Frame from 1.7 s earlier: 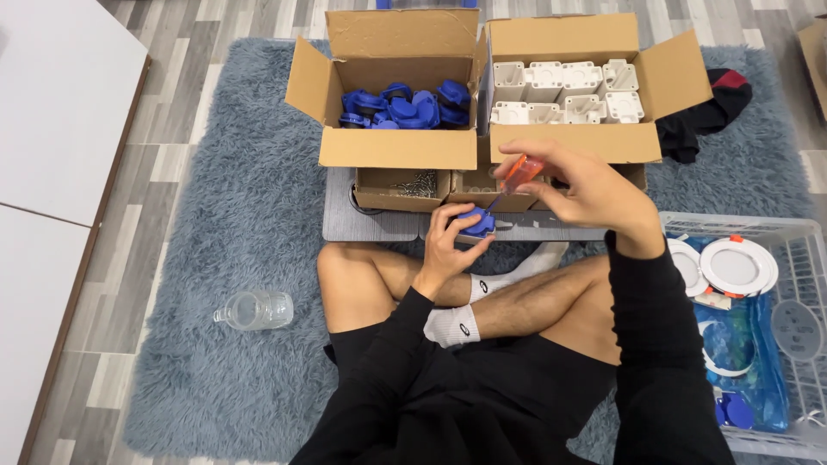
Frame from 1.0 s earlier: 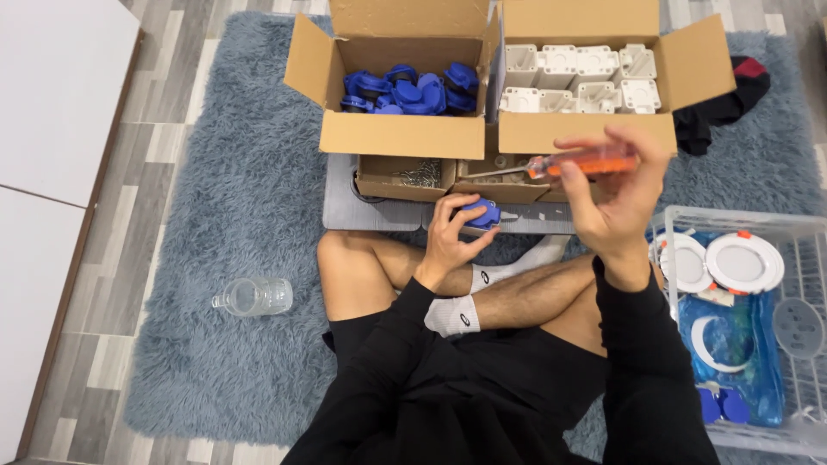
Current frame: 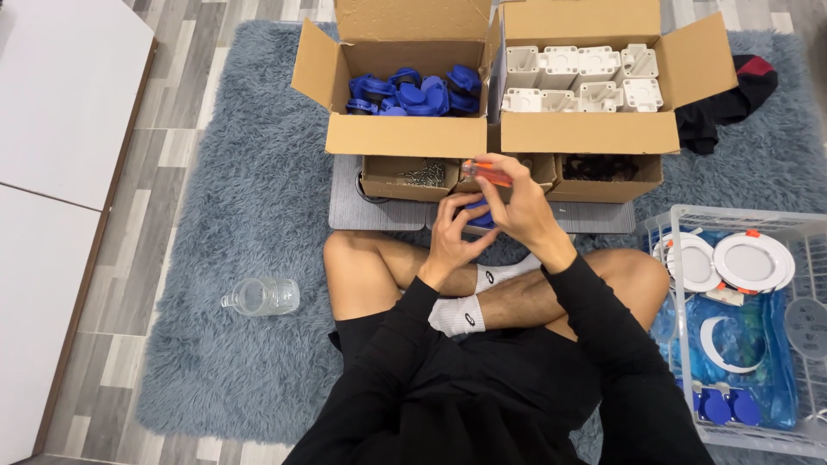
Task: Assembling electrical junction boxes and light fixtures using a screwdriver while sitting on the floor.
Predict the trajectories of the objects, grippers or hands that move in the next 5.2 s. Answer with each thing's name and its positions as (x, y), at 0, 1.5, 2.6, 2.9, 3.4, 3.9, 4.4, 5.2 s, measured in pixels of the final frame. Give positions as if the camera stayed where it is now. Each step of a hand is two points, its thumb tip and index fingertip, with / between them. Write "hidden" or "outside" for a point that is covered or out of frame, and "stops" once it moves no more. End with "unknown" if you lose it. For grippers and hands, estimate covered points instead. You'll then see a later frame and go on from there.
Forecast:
orange-handled screwdriver: (476, 169) (545, 230) (544, 243) (542, 245) (541, 247) (538, 248) stops
small metal screw: hidden (442, 219) (439, 233) stops
left hand: (501, 226)/(489, 208) (444, 225)/(443, 211) (429, 234)/(433, 229) (431, 235)/(434, 231) (429, 237)/(433, 234) stops
right hand: (476, 178)/(493, 164) (591, 237)/(612, 228) (586, 248)/(605, 238) (583, 249)/(601, 238) (582, 252)/(601, 241) (575, 255)/(597, 245) (575, 255)/(598, 246) (564, 252)/(592, 243)

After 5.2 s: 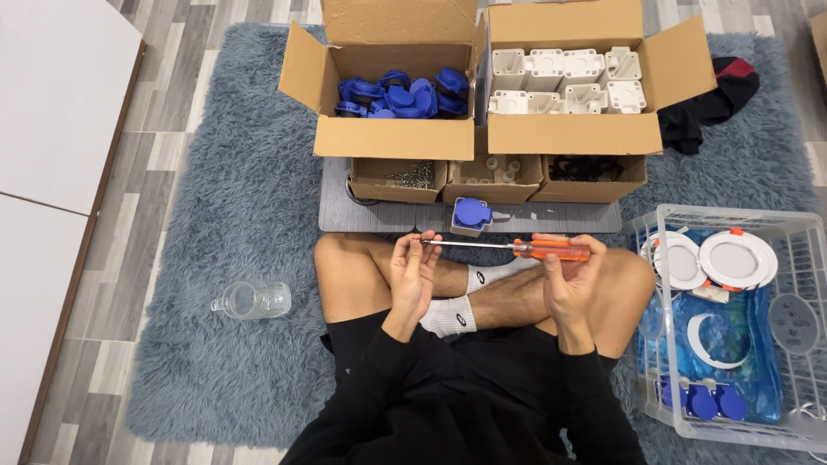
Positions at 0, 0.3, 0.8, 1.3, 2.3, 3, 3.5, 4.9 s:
orange-handled screwdriver: (519, 248) (518, 246) (561, 218) (553, 199) (513, 191) (509, 188) (497, 190) (502, 194)
small metal screw: (423, 240) (420, 239) (456, 245) (467, 242) (477, 232) (474, 233) (467, 227) hidden
left hand: (412, 240)/(417, 236) (409, 240)/(414, 236) (456, 248)/(454, 242) (481, 255)/(474, 229) (482, 236)/(473, 215) stops
right hand: (548, 253)/(575, 243) (545, 252)/(574, 241) (591, 217)/(655, 179) (563, 202)/(615, 151) (518, 196)/(533, 145) (484, 181)/(512, 139) (499, 204)/(500, 146) (473, 191)/(499, 148)

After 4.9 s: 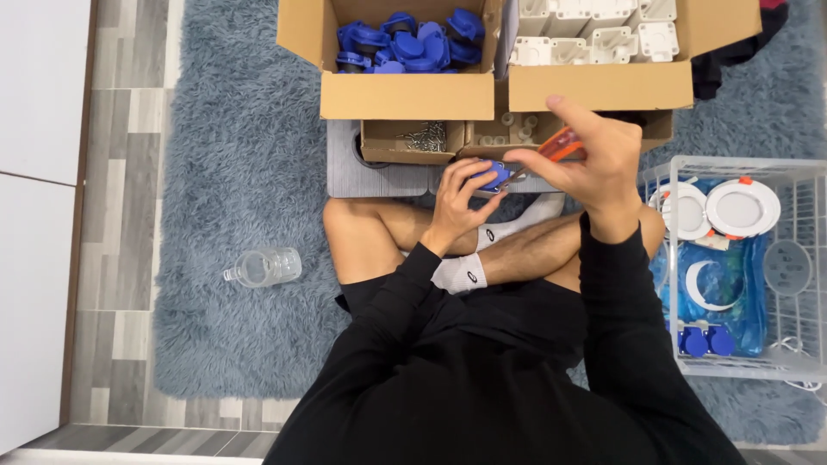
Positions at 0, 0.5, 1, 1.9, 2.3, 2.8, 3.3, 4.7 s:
orange-handled screwdriver: (545, 154) (534, 168) (542, 161) (539, 165) (538, 171) (534, 172) (533, 174) (554, 168)
right hand: (510, 149)/(546, 100) (536, 173)/(529, 119) (504, 154)/(532, 109) (505, 159)/(531, 122) (547, 179)/(529, 115) (511, 169)/(525, 133) (540, 183)/(524, 143) (546, 172)/(593, 118)

